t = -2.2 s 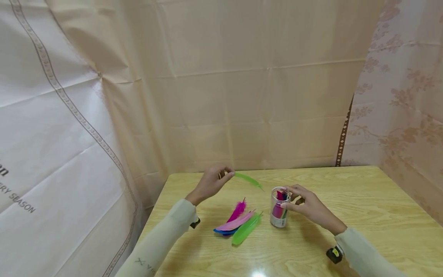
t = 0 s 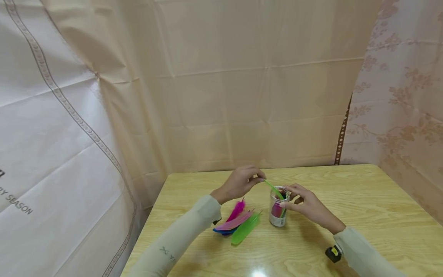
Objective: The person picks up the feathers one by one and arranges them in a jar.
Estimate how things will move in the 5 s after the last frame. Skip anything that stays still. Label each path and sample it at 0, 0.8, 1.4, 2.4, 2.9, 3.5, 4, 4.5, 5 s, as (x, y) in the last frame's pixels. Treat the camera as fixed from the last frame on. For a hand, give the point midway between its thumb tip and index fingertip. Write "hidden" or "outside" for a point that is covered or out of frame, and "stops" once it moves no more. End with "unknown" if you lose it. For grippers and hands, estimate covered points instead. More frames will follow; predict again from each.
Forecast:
green feather: (276, 191) (282, 201) (282, 208) stops
left hand: (265, 180) (278, 188) (282, 195) (260, 190) (239, 201) (224, 218) (220, 228) (219, 233) (217, 224)

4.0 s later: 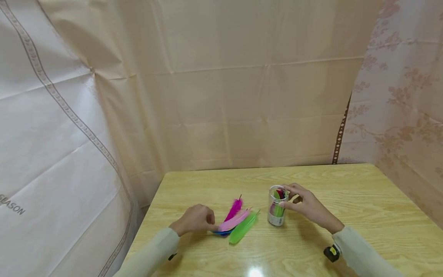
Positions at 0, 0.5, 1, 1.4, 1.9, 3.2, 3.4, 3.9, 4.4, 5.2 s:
light pink feather: (233, 222) (234, 221) (232, 220) (229, 217) (230, 218) (227, 211) (227, 212) (228, 206) (229, 202) (233, 191)
left hand: (218, 227) (217, 232) (215, 223) (212, 212) (216, 217) (214, 205) (214, 205) (214, 199) (216, 194) (220, 185)

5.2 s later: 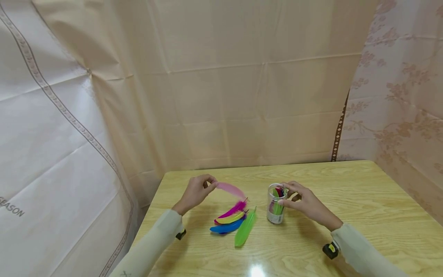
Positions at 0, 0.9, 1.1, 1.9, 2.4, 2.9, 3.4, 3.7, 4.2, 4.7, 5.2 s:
light pink feather: (232, 190) (234, 178) (235, 177) (242, 172) (246, 170) (250, 170) (258, 174) (262, 177) (269, 183) (274, 190) (279, 196)
left hand: (219, 184) (219, 174) (220, 172) (226, 165) (231, 163) (235, 163) (243, 166) (248, 167) (256, 173) (264, 177) (272, 185)

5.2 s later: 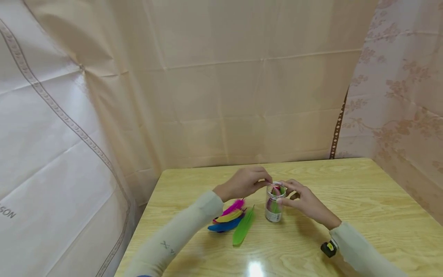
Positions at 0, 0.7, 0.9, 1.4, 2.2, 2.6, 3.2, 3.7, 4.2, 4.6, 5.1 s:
left hand: (271, 184) (271, 177) (275, 184) (280, 192) (267, 183) (253, 188) (234, 199) (222, 211) (219, 218) (218, 223) (217, 216)

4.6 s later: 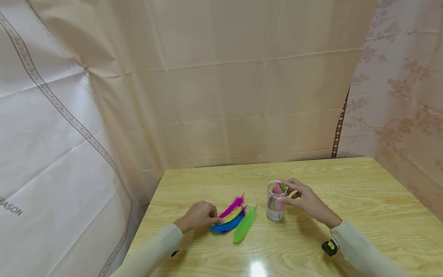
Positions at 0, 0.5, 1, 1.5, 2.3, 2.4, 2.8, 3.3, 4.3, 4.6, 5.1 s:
magenta feather: (231, 208) (233, 206) (231, 204) (229, 203) (229, 198) (230, 195) (230, 188) (231, 182) (233, 174) (235, 169) (238, 169)
left hand: (220, 222) (219, 215) (217, 204) (217, 201) (216, 192) (216, 190) (216, 183) (217, 176) (219, 167) (219, 163) (222, 161)

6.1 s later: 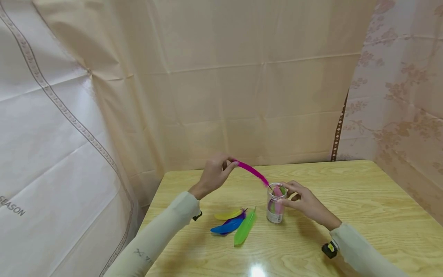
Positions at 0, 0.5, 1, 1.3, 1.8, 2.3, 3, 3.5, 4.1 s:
magenta feather: (255, 172) (263, 178) (272, 185) (276, 189) (280, 195) stops
left hand: (239, 163) (248, 167) (261, 175) (267, 179) (274, 185) (276, 188) (266, 184) (247, 190) (230, 202)

